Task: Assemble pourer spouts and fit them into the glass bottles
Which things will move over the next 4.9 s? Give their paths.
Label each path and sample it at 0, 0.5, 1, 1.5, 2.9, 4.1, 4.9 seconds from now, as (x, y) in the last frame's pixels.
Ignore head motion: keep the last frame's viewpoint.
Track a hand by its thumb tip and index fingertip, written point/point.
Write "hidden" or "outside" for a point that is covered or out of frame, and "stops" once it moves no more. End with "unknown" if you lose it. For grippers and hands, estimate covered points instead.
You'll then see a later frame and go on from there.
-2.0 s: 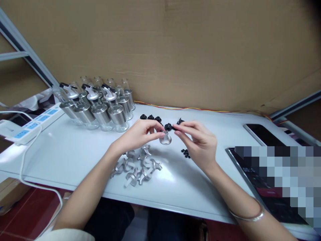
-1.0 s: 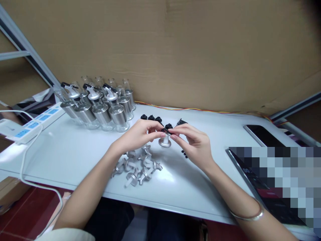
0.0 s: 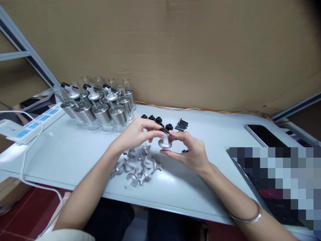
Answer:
silver pourer spout with black lever: (165, 141) (166, 140) (167, 135) (167, 132) (170, 134) (174, 136) (171, 141)
left hand: (165, 134)/(162, 139) (164, 134)/(163, 139) (164, 130)/(168, 118) (161, 129)/(163, 123) (160, 126)/(164, 126) (155, 129)/(158, 130) (157, 138)/(159, 138)
right hand: (164, 149)/(167, 134) (165, 148)/(166, 138) (167, 143)/(170, 135) (167, 146)/(174, 134) (172, 134)/(167, 134) (170, 138)/(170, 141) (173, 143)/(161, 140)

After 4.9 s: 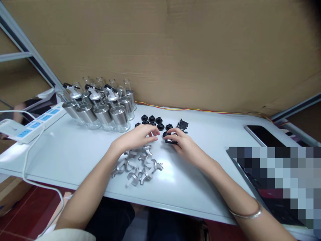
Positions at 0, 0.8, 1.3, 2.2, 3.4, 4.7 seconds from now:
silver pourer spout with black lever: (172, 141) (183, 129) (178, 127) (174, 129) (173, 130) (171, 131)
black ribbed stopper: (165, 135) (162, 130) (163, 127) (165, 125) (166, 128) (165, 131)
left hand: (158, 138)/(159, 138) (159, 136)/(161, 131) (161, 123)/(160, 127) (163, 129)/(166, 122) (166, 134)/(165, 126) (168, 137)/(165, 132)
right hand: (173, 143)/(161, 140) (184, 123)/(175, 129) (178, 126)/(180, 128) (181, 127)/(176, 128) (174, 133)/(174, 132) (172, 134)/(172, 135)

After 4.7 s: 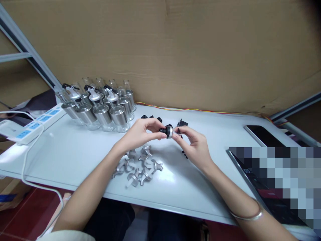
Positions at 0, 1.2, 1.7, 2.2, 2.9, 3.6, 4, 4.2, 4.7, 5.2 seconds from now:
silver pourer spout with black lever: (171, 132) (168, 132) (170, 136) (170, 137) (169, 134) (170, 136) (170, 136) (166, 133) (166, 133) (170, 125)
black ribbed stopper: (165, 131) (168, 135) (169, 139) (170, 140) (169, 137) (170, 138) (170, 139) (168, 139) (166, 139) (170, 134)
left hand: (168, 137)/(165, 132) (167, 138)/(165, 134) (165, 145)/(166, 139) (166, 146)/(166, 140) (169, 140)/(166, 137) (172, 140)/(167, 138) (171, 142)/(167, 138) (166, 140)/(162, 135) (165, 138)/(162, 140) (149, 113)/(151, 113)
right hand: (172, 135)/(172, 135) (170, 138)/(168, 131) (170, 146)/(173, 140) (171, 147)/(175, 142) (171, 139)/(171, 138) (169, 143)/(173, 139) (170, 146)/(172, 140) (171, 142)/(168, 134) (166, 142)/(165, 137) (175, 135)/(166, 131)

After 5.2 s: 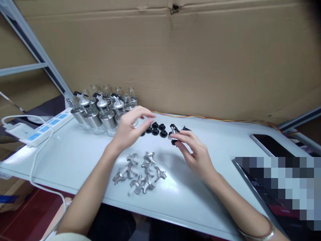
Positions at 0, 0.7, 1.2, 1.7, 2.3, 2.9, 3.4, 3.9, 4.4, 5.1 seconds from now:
silver pourer spout with black lever: (174, 133) (178, 135) (192, 130) (204, 127) (213, 126) (196, 132) (194, 134) (191, 138) (192, 139) (194, 139)
black ribbed stopper: (174, 141) (179, 141) (188, 136) (199, 134) (203, 129) (189, 138) (189, 140) (187, 146) hidden hidden
glass bottle with steel sleeve: (79, 114) (79, 114) (60, 108) (130, 116) (178, 155) (178, 158) (177, 161) (176, 163) (176, 160) (178, 159)
left hand: (153, 121)/(155, 121) (82, 109)/(75, 102) (56, 100)/(36, 95) (137, 108)/(122, 99) (185, 147)/(184, 136) (184, 150)/(194, 128) (186, 152)/(188, 136) (185, 151)/(182, 143) (183, 158)/(192, 136) (180, 169)/(190, 137)
right hand: (178, 142)/(170, 139) (176, 142)/(179, 142) (189, 139)/(183, 139) (195, 138)/(197, 127) (187, 148)/(216, 119) (183, 150)/(193, 129) (184, 152)/(190, 133) (183, 155)/(187, 139) (185, 152)/(188, 141) (183, 152)/(189, 142)

